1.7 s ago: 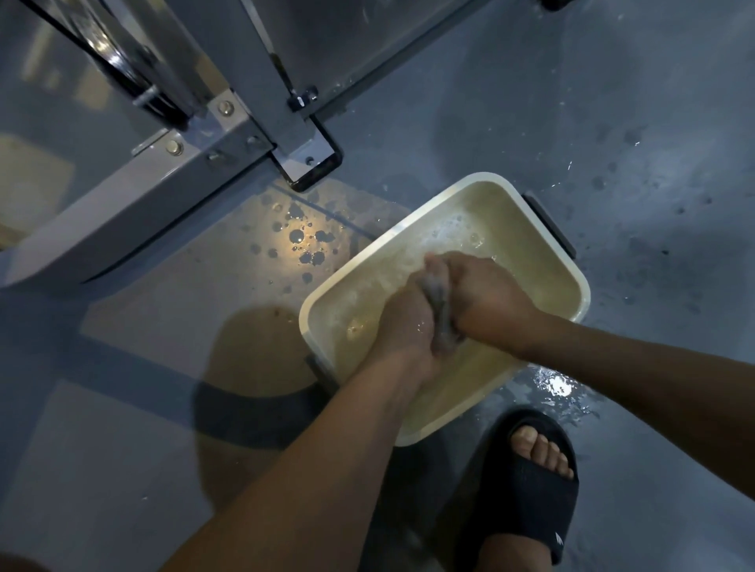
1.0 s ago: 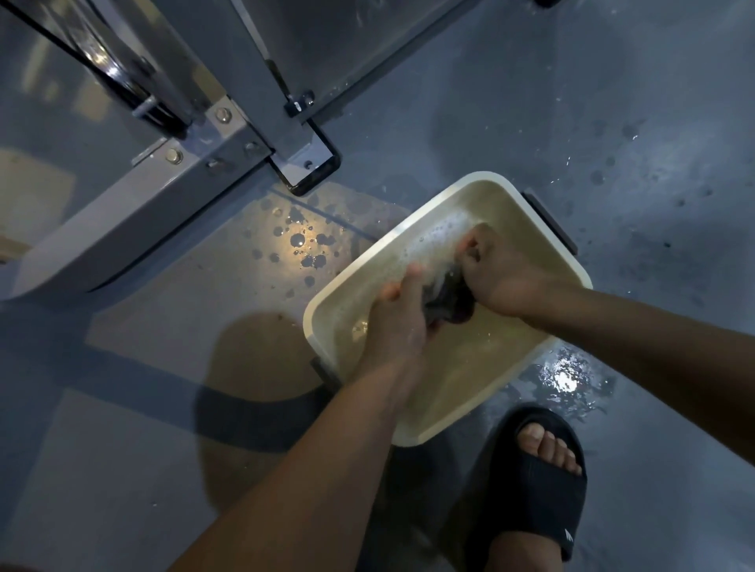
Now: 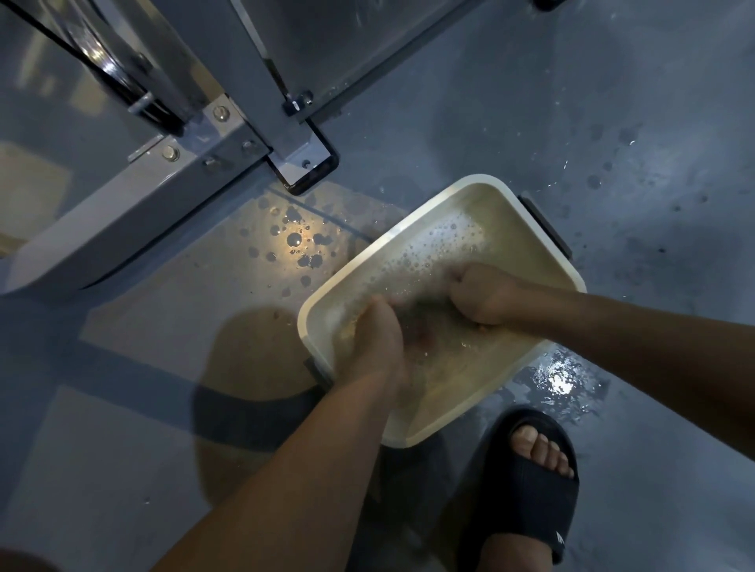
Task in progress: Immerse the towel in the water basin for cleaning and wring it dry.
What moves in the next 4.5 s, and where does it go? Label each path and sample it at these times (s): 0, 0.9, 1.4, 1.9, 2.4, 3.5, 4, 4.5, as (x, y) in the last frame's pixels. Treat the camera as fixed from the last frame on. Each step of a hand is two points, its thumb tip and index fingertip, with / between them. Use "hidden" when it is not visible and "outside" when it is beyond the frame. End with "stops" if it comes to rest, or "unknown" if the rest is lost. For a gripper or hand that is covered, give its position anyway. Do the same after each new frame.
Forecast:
small grey and purple towel: (427, 314) (440, 302) (422, 314) (417, 318) (439, 315) (464, 294) (452, 292) (449, 302)
left hand: (384, 292)/(416, 300) (417, 248)/(452, 281) (401, 310)/(426, 308) (398, 300)/(431, 300) (429, 288)/(450, 292) (470, 316)/(448, 309) (489, 260)/(467, 271) (464, 341)/(459, 326)
right hand: (445, 287)/(431, 296) (430, 259)/(441, 277) (439, 305)/(434, 307) (426, 300)/(417, 316) (439, 255)/(441, 296) (468, 247)/(467, 280) (469, 304)/(468, 308) (475, 315)/(449, 284)

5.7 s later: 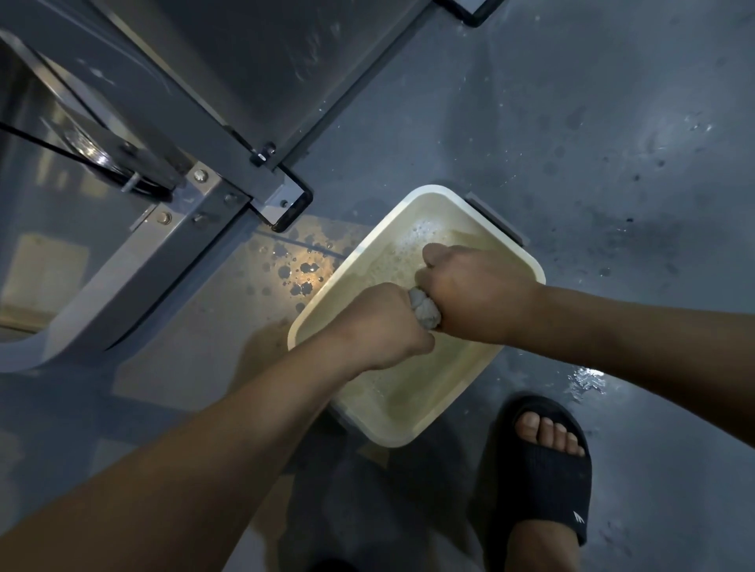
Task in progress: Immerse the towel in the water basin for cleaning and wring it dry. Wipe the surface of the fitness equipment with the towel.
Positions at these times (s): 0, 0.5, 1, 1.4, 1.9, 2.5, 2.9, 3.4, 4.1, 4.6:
small grey and purple towel: (423, 308) (422, 322) (407, 302) (419, 303) (415, 306) (411, 309) hidden hidden (387, 313) hidden
left hand: (422, 339)/(411, 331) (413, 339)/(407, 350) (415, 333)/(406, 328) (466, 350)/(430, 329) (404, 332)/(405, 329) (421, 358)/(400, 342) (429, 351)/(418, 351) (409, 342)/(409, 343) (400, 327)/(370, 295) unknown
right hand: (432, 309)/(445, 308) (438, 319)/(448, 322) (424, 306)/(413, 288) (435, 286)/(437, 287) (435, 327)/(445, 336) (443, 304)/(413, 287) (463, 319)/(463, 320) (439, 324)/(445, 331) (393, 280)/(389, 302) unknown

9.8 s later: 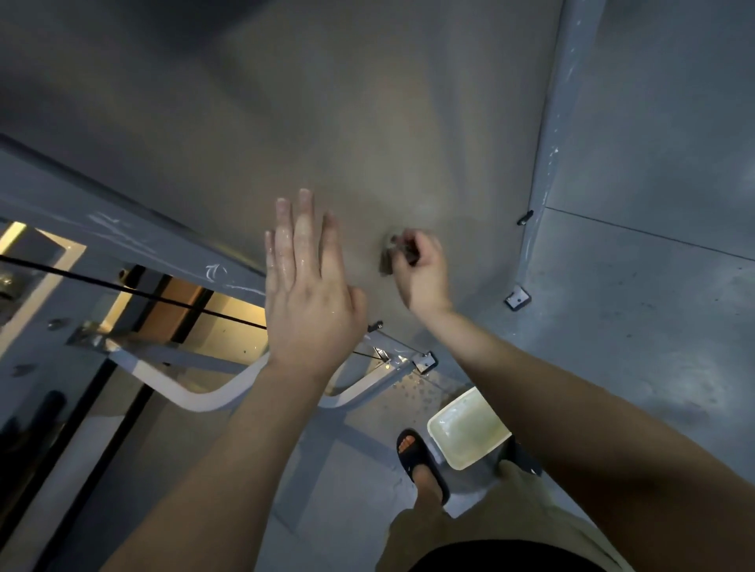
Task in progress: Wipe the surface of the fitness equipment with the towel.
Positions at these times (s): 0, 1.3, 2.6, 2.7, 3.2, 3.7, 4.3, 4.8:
small grey and purple towel: (396, 252) (365, 256) (414, 148) (338, 210) (318, 212) (356, 138) outside outside
left hand: (332, 291)/(322, 218) (331, 284)/(307, 210) (187, 152)/outside (168, 132)/outside (169, 107)/outside (128, 77)/outside (147, 78)/outside (147, 78)/outside
right hand: (395, 254)/(391, 245) (378, 252)/(375, 237) (402, 155)/(410, 141) (340, 211)/(333, 187) (330, 209)/(304, 184) (372, 128)/(356, 87) outside outside

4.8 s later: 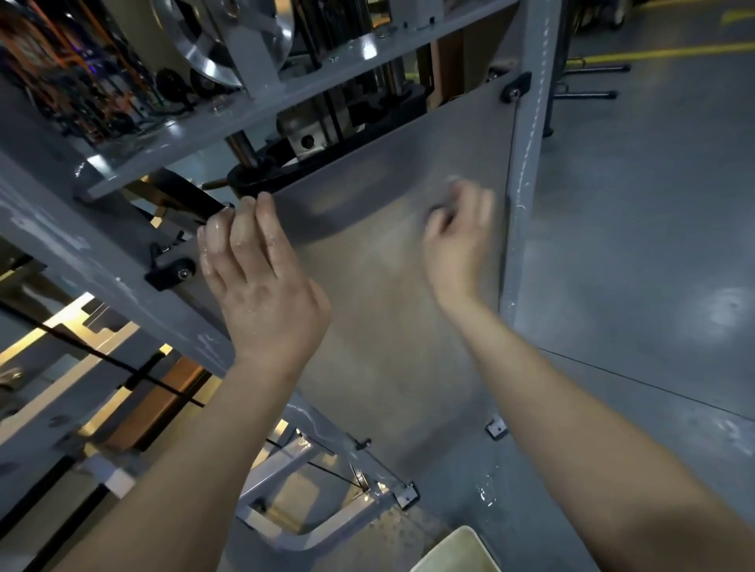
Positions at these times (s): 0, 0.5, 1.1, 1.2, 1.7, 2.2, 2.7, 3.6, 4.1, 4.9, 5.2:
small grey and purple towel: (446, 210) (452, 263) (429, 314) (413, 307) (371, 392) (343, 390) (324, 354) (348, 355) (314, 310) (300, 257) (316, 337)
left hand: (273, 266)/(243, 197) (271, 265)/(240, 195) (278, 266)/(246, 197) (278, 270)/(247, 199) (292, 396)/(299, 347) (244, 407)/(199, 369) (252, 402)/(222, 362) (261, 393)/(221, 362) (250, 394)/(219, 366) stops
right hand: (445, 216)/(445, 194) (466, 248)/(472, 241) (441, 314)/(443, 301) (429, 299)/(432, 290) (383, 391)/(385, 378) (355, 372)/(358, 364) (335, 341)/(339, 337) (363, 339)/(368, 338) (323, 296)/(315, 284) (311, 263)/(299, 249) (336, 348)/(310, 342)

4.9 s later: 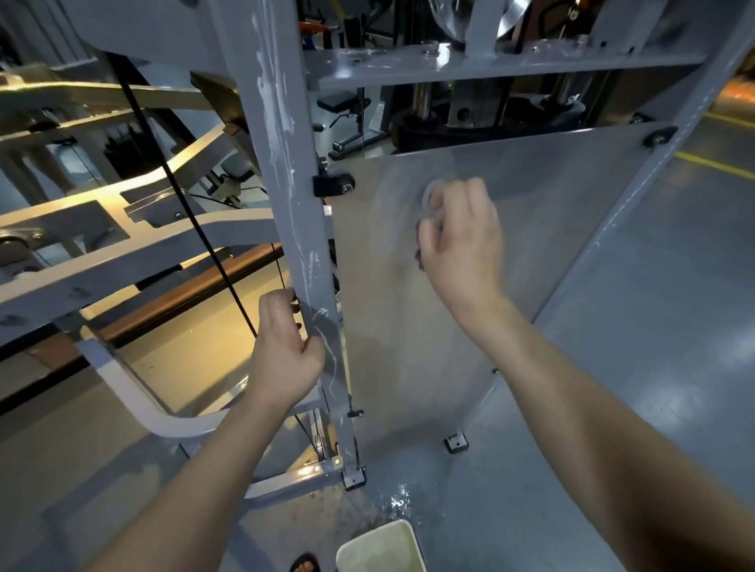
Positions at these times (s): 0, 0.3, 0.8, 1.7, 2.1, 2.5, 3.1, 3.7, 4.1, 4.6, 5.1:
small grey and purple towel: (432, 215) (388, 294) (360, 348) (460, 410) (455, 399) (463, 389) (458, 374) (452, 294) (386, 196) (426, 194) (414, 210)
left hand: (321, 325)/(305, 290) (323, 324)/(304, 287) (315, 339)/(299, 291) (469, 438)/(450, 405) (416, 375)/(428, 383) (443, 385)/(445, 379) (440, 374)/(432, 339) (409, 281)/(435, 270) (363, 267)/(383, 270) (368, 271)/(388, 281) (372, 283)/(388, 292)
right hand: (439, 223)/(435, 207) (401, 310)/(384, 297) (373, 352)/(360, 341) (480, 404)/(483, 401) (495, 387)/(496, 379) (494, 364)/(492, 351) (476, 346)/(481, 320) (461, 260)/(458, 247) (392, 168)/(389, 156) (427, 159)/(425, 160) (423, 199)/(417, 177)

